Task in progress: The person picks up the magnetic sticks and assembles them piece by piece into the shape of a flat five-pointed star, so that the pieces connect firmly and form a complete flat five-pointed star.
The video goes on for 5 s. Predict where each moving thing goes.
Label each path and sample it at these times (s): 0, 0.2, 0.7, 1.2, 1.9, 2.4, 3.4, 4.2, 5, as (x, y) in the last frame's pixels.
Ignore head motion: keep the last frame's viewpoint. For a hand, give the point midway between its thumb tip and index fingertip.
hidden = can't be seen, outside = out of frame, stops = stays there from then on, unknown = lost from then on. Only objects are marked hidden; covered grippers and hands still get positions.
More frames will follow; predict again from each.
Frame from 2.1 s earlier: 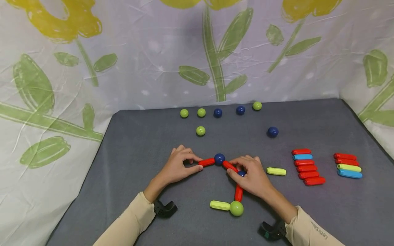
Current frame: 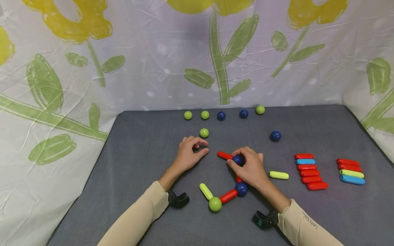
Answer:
magnetic stick and ball assembly: (238, 180) (238, 180) (239, 180) (239, 180) (239, 179) (235, 176) (197, 176) (193, 180) (192, 181)
green magnetic ball: (204, 133) (204, 133) (206, 135) (214, 151) (222, 146) (235, 141) (227, 159) (225, 167) (224, 169)
left hand: (203, 147) (198, 138) (203, 135) (210, 150) (208, 147) (199, 165) (185, 147) (190, 151) (191, 153)
right hand: (225, 159) (225, 157) (224, 157) (223, 159) (228, 155) (235, 151) (212, 178) (218, 166) (269, 133)

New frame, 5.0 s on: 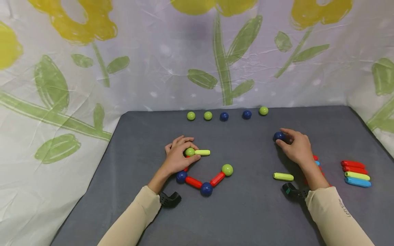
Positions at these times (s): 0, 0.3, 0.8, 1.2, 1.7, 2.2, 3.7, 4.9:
magnetic stick and ball assembly: (195, 182) (194, 182) (199, 187) (201, 188) (201, 190) (202, 187) stops
green magnetic ball: (227, 169) (227, 170) (233, 177) (236, 179) (237, 181) (236, 176) (235, 174) (236, 173)
dark blue magnetic ball: (279, 137) (266, 142) (237, 154) (229, 159) (226, 160) (221, 154) (220, 153) (218, 150)
yellow-green magnetic stick: (283, 176) (283, 176) (283, 176) (283, 176) (283, 176) (283, 176) (253, 161) (230, 155)
left hand: (194, 153) (195, 153) (201, 157) (204, 158) (205, 160) (202, 155) (200, 154) (198, 152)
right hand: (272, 134) (259, 140) (231, 153) (223, 159) (220, 160) (241, 158) (243, 161) (227, 154)

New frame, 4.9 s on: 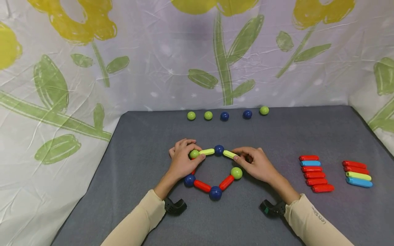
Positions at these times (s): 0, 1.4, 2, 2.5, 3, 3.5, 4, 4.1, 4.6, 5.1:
magnetic stick and ball assembly: (203, 185) (218, 184) (220, 185) (220, 183) (230, 160) (223, 159) (227, 161) (226, 161) (226, 165) (224, 165)
green magnetic ball: (236, 173) (231, 159) (231, 158) (229, 159) (250, 148) (241, 149) (245, 155) (244, 155) (239, 157) (238, 157)
dark blue magnetic ball: (219, 150) (202, 157) (201, 161) (202, 162) (227, 139) (221, 136) (229, 138) (229, 139) (224, 140) (224, 139)
yellow-green magnetic stick: (231, 155) (214, 153) (214, 159) (217, 162) (239, 143) (231, 143) (237, 147) (236, 146) (232, 148) (230, 147)
left hand: (198, 153) (206, 155) (209, 159) (211, 160) (203, 149) (200, 146) (206, 152) (206, 154) (210, 166) (211, 169)
right hand: (228, 155) (224, 160) (224, 160) (223, 158) (242, 146) (233, 148) (233, 161) (233, 164) (230, 168) (229, 169)

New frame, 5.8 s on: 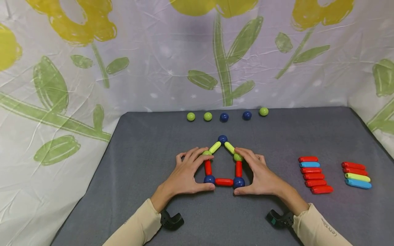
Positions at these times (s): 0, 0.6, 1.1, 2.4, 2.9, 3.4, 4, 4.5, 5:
magnetic stick and ball assembly: (223, 165) (223, 164) (223, 164) (223, 164) (223, 164) (219, 161) (218, 156) (217, 154) (216, 153)
green magnetic ball: (238, 156) (239, 156) (238, 156) (237, 156) (236, 156) (233, 155) (233, 152) stops
dark blue magnetic ball: (222, 139) (222, 140) (222, 139) (222, 139) (222, 140) (221, 136) (225, 133) stops
left hand: (209, 169) (208, 168) (208, 169) (209, 169) (209, 170) (206, 170) (204, 169) (204, 165) (200, 159)
right hand: (228, 169) (229, 168) (228, 169) (229, 168) (229, 168) (230, 163) (236, 155) (258, 149) (289, 154)

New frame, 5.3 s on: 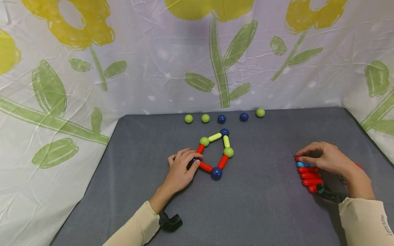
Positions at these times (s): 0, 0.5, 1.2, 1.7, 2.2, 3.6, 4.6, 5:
green magnetic ball: (228, 152) (229, 153) (229, 152) (229, 152) (228, 152) (224, 149) stops
dark blue magnetic ball: (225, 133) (224, 133) (224, 132) (224, 132) (223, 133) (214, 131) stops
yellow-green magnetic stick: (227, 141) (226, 142) (226, 141) (226, 141) (225, 142) (219, 139) stops
red magnetic stick: (302, 159) (292, 155) (270, 159) (265, 161) (252, 166) (233, 171) stops
light blue magnetic stick: (305, 165) (305, 165) (305, 165) (305, 165) (305, 165) (305, 165) (304, 163) (287, 154)
left hand: (197, 158) (197, 159) (202, 167) (202, 167) (202, 168) (202, 170) (201, 166) (202, 166)
right hand: (291, 157) (280, 155) (259, 159) (256, 162) (245, 168) (226, 170) (298, 160) (281, 155)

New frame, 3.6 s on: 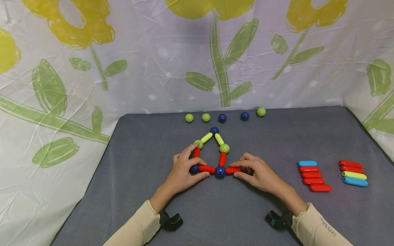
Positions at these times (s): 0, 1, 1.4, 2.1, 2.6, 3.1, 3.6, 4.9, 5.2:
dark blue magnetic ball: (214, 131) (215, 128) (216, 129) (216, 130) (223, 133) (224, 133) (227, 132) (229, 137) (228, 137)
yellow-green magnetic stick: (219, 139) (219, 137) (219, 137) (220, 138) (226, 142) (227, 143) (227, 141) (226, 146) (227, 146)
red magnetic stick: (234, 170) (231, 168) (231, 168) (232, 170) (235, 176) (235, 177) (228, 176) (217, 178) (218, 178)
light blue magnetic stick: (307, 163) (305, 162) (288, 154) (260, 157) (246, 159) (241, 161) (236, 162) (227, 169) (226, 169)
left hand: (203, 170) (201, 165) (202, 166) (203, 168) (205, 171) (205, 172) (201, 164) (213, 177) (213, 176)
right hand: (227, 169) (299, 159) (281, 154) (256, 159) (241, 162) (237, 164) (232, 164) (220, 176) (220, 175)

